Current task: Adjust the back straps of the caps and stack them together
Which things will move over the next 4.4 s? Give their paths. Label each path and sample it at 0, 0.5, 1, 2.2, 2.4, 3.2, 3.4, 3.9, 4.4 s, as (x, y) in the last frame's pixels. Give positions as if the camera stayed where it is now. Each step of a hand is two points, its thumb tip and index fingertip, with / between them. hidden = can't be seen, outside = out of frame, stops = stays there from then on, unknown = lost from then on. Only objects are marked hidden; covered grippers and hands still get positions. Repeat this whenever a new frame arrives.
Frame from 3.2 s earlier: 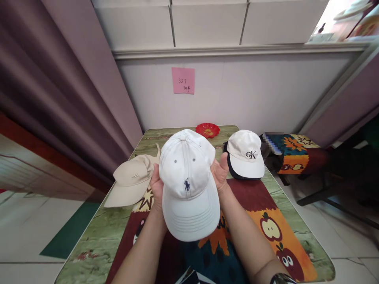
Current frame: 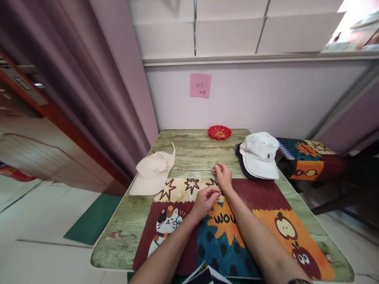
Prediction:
beige baseball cap: (152, 172) (156, 168) (160, 165) (208, 170) (214, 171) (214, 168) (217, 169) (211, 164) (208, 163)
right hand: (216, 165)/(216, 163) (212, 168)/(211, 168) (212, 168)/(210, 168) (221, 169)/(217, 169) (228, 157)/(222, 158) (215, 152)/(216, 158) (215, 151)/(217, 158) (219, 149)/(215, 152) (214, 154)/(213, 158)

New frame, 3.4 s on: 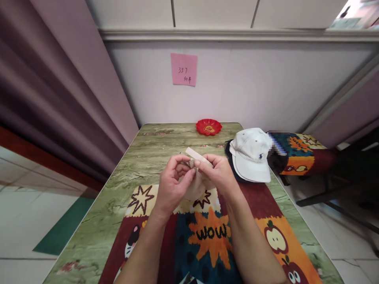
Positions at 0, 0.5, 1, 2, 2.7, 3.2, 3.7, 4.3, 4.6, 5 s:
beige baseball cap: (198, 183) (190, 178) (188, 176) (190, 176) (193, 179) (192, 182) (191, 182) (192, 182) (192, 181) (191, 187)
left hand: (196, 171)/(191, 161) (184, 166)/(178, 170) (183, 166)/(180, 167) (185, 167)/(183, 166) (187, 169)/(183, 166) (189, 173)/(185, 169) (183, 172)/(180, 170) (190, 174)/(188, 170) (191, 174)/(188, 170) (192, 177)/(192, 167)
right hand: (195, 162)/(198, 169) (200, 160)/(195, 162) (194, 165)/(194, 169) (194, 167)/(193, 171) (196, 166)/(196, 168) (199, 169)/(197, 171) (198, 175)/(197, 174) (199, 173)/(196, 176) (191, 178)/(191, 169) (190, 179)/(185, 173)

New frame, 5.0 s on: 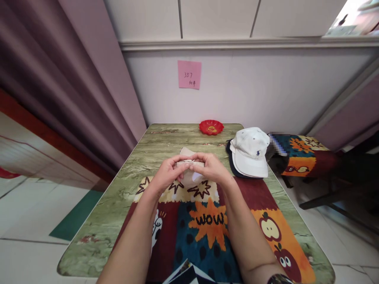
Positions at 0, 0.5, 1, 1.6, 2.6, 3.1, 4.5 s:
beige baseball cap: (191, 172) (191, 168) (191, 169) (191, 169) (179, 186) (186, 173) (262, 112)
left hand: (192, 165)/(193, 158) (183, 164)/(183, 168) (186, 169)/(185, 172) (182, 167)/(179, 171) (145, 165)/(181, 155) (145, 156)/(177, 148) (196, 194)/(198, 191)
right hand: (190, 167)/(186, 162) (199, 167)/(197, 167) (199, 166)/(198, 168) (205, 174)/(207, 173) (213, 142)/(193, 146) (215, 153)/(198, 149) (271, 139)/(271, 137)

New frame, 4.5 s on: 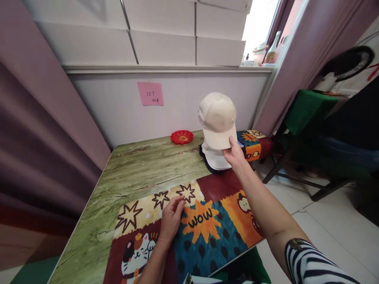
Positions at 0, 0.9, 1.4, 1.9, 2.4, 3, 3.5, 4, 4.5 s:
beige baseball cap: (218, 120) (219, 149) stops
left hand: (184, 201)/(184, 198) (185, 203)/(186, 200) (185, 206)/(187, 203) (199, 218)/(199, 203) (201, 221)/(199, 204) (197, 218)/(198, 202) (197, 218)/(198, 203) (195, 218)/(197, 202) (192, 217)/(197, 201)
right hand: (229, 138)/(229, 136) (230, 175)/(232, 183) (221, 184)/(227, 180) (220, 184)/(226, 181) (221, 186)/(222, 183) (220, 185)/(221, 183) (220, 186)/(222, 183) (219, 186)/(221, 184) (210, 181)/(209, 180)

